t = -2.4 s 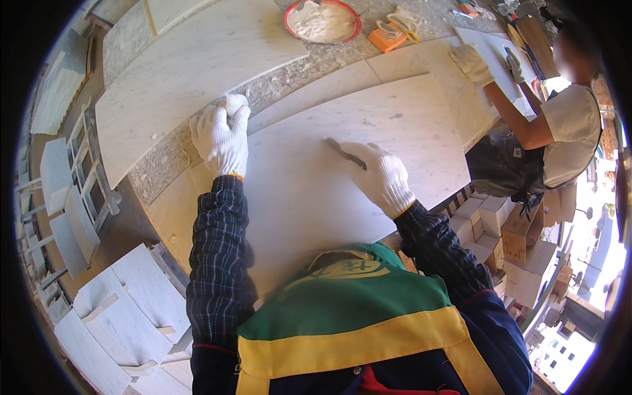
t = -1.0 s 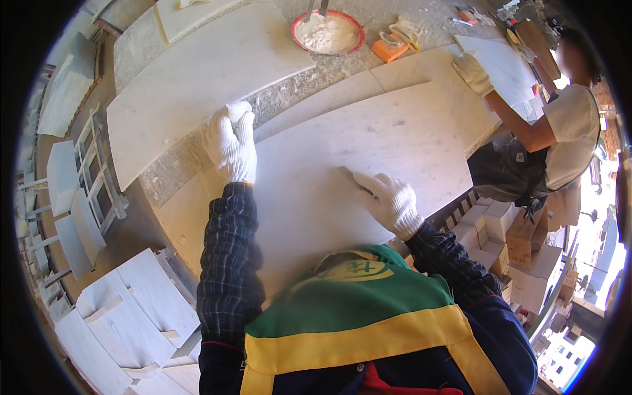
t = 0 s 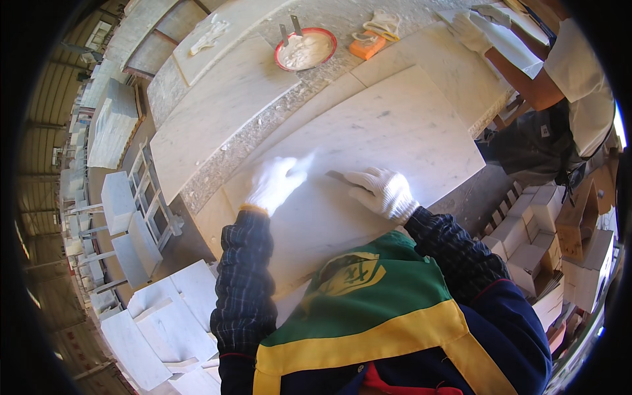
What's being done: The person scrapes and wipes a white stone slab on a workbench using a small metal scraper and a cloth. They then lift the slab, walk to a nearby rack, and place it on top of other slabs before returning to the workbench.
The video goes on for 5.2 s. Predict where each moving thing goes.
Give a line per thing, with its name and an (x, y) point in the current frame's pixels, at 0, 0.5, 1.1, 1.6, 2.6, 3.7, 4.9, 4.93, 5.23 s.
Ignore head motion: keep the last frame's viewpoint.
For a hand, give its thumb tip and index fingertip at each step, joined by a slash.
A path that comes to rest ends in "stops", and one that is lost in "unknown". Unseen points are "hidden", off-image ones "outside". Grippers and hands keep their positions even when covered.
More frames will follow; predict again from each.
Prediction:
small metal scraper blade: (342, 178) (341, 178) (340, 179) (340, 178) (353, 151) (378, 118) stops
small white glue bottle with red label: (298, 168) (299, 166) (299, 165) (300, 164) (270, 147) (310, 82) stops
left hand: (304, 176)/(294, 169) (302, 174)/(292, 171) (303, 171)/(291, 176) (303, 171)/(291, 177) (275, 155)/(273, 147) (316, 98)/(306, 87) (310, 89)/(303, 82) (309, 89)/(303, 81) (300, 108)/(287, 95)
right hand: (353, 192)/(349, 176) (352, 191)/(348, 175) (352, 193)/(349, 176) (351, 193)/(348, 176) (364, 166)/(360, 150) (385, 133)/(387, 120) stops

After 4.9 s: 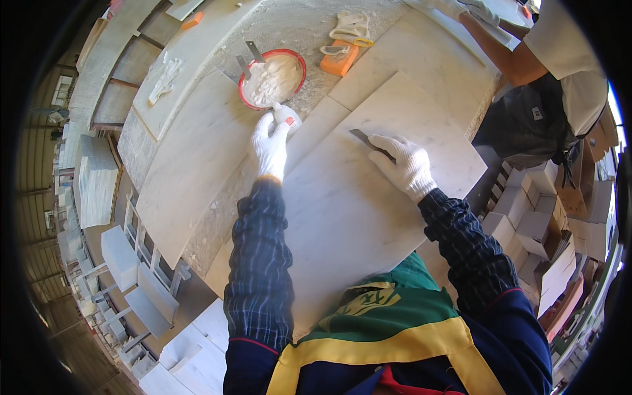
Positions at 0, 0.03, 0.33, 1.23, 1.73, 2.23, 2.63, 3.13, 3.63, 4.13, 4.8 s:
small metal scraper blade: (364, 139) (364, 140) (365, 139) (366, 135) (367, 133) (369, 129) (376, 118) (312, 242) (342, 175) (328, 174) (316, 176)
left hand: (286, 121)/(277, 113) (286, 121)/(276, 112) (281, 145)/(264, 132) (323, 187)/(300, 155) (397, 257)/(400, 224) (224, 219)/(204, 217) (284, 198)/(260, 189) (300, 250)/(299, 242) (254, 222)/(242, 215) stops
right hand: (374, 155)/(374, 139) (374, 155)/(374, 139) (374, 155)/(373, 139) (372, 150)/(373, 135) (374, 148)/(375, 133) (376, 143)/(377, 128) (385, 135)/(385, 122) (331, 250)/(317, 229) (349, 186)/(338, 165) (337, 183)/(321, 169) (326, 184)/(312, 170)

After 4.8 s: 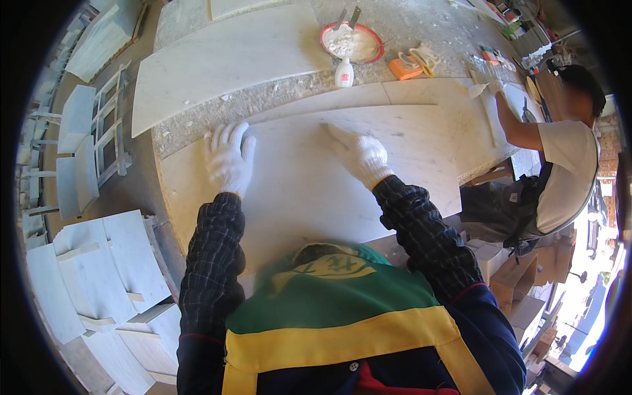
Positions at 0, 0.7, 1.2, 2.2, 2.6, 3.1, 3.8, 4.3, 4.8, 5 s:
small metal scraper blade: (332, 133) (338, 137) (332, 133) (411, 182) (393, 211) (355, 209) (354, 208) (386, 133) (365, 61) (360, 62)
left hand: (250, 138)/(243, 125) (253, 138)/(245, 123) (252, 137)/(244, 123) (358, 179)/(357, 149) (140, 202)/(132, 190) (146, 236)/(136, 225) (274, 197)/(273, 180) (272, 166)/(269, 150) (270, 169)/(267, 154) (269, 171)/(266, 155)
right hand: (336, 144)/(331, 126) (337, 150)/(336, 132) (333, 147)/(330, 129) (408, 196)/(417, 179) (393, 226)/(399, 207) (361, 225)/(359, 203) (364, 221)/(363, 201) (393, 150)/(392, 135) (374, 64)/(372, 60) (369, 64)/(367, 61)

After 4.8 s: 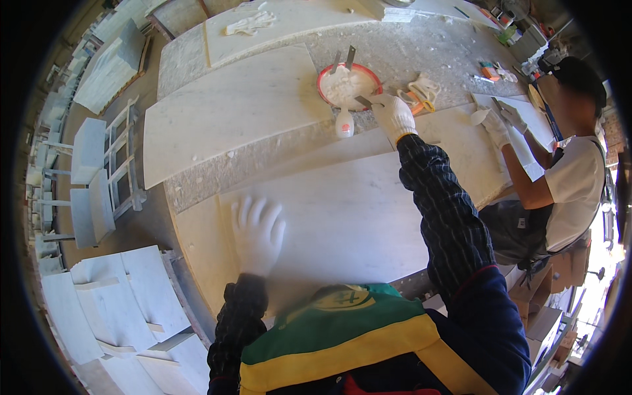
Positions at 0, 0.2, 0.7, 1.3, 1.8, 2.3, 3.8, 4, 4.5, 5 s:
small metal scraper blade: (365, 102) (360, 103) (364, 105) (381, 133) (325, 212) (303, 234) (297, 204) (302, 216) (311, 223) (402, 204)
small white glue bottle with red label: (345, 123) (345, 123) (345, 123) (342, 126) (209, 216) (228, 230) (229, 229) (230, 228) (237, 222) (255, 211)
left hand: (280, 222)/(276, 208) (279, 224)/(275, 209) (287, 217)/(281, 198) (346, 131)/(329, 129) (223, 220)/(223, 215) (242, 231)/(239, 224) (244, 232)/(239, 225) (244, 232)/(239, 226) (246, 232)/(240, 219) (254, 216)/(254, 198)
right hand: (374, 105)/(372, 99) (369, 105)/(367, 101) (374, 112)/(368, 107) (393, 142)/(387, 134) (340, 219)/(334, 210) (313, 245)/(311, 234) (305, 220)/(306, 204) (310, 232)/(310, 216) (324, 239)/(321, 222) (399, 220)/(407, 209)

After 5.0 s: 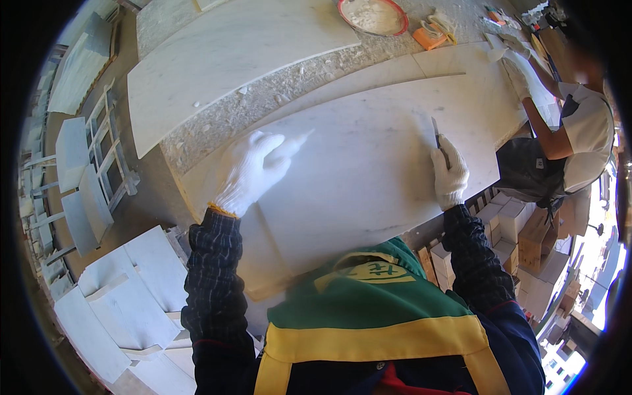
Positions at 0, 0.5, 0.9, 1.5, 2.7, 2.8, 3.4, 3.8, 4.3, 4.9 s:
small white glue bottle with red label: (287, 149) (286, 150) (289, 148) (290, 146) (358, 49) (369, 46) (374, 48) stops
left hand: (280, 158)/(278, 137) (280, 159)/(277, 139) (280, 158)/(277, 139) (281, 157)/(277, 138) (349, 61)/(339, 50) (360, 56)/(350, 48) (329, 70)/(317, 52) (321, 159)/(307, 105) (328, 155)/(303, 115) (395, 225)/(401, 192)

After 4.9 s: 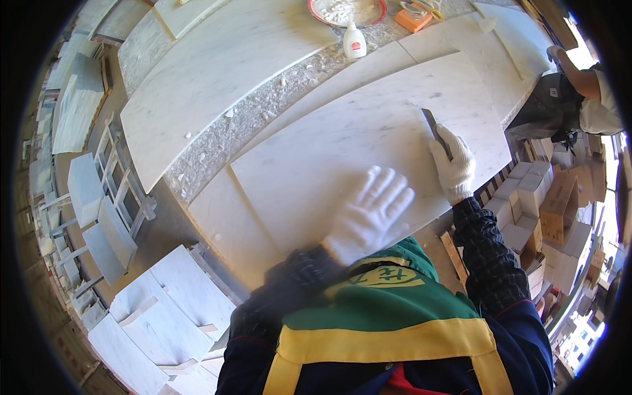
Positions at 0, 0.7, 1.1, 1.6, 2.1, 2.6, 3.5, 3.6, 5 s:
small metal scraper blade: (433, 124) (386, 148) (317, 198) (329, 143) (319, 144) (328, 145) (385, 163) (391, 164) (305, 169)
left hand: (403, 225)/(405, 190) (326, 203)/(316, 184) (311, 207)/(306, 197) (282, 198)/(264, 180) (280, 197)/(263, 179) (277, 195)/(262, 178) (369, 218)/(366, 186) (382, 220)/(382, 185) (290, 219)/(264, 201)
right hand: (434, 144)/(439, 128) (397, 172)/(397, 150) (341, 212)/(326, 189) (348, 152)/(323, 134) (334, 154)/(315, 137) (342, 161)/(331, 146) (388, 184)/(387, 160) (398, 184)/(398, 162) (322, 184)/(310, 166)

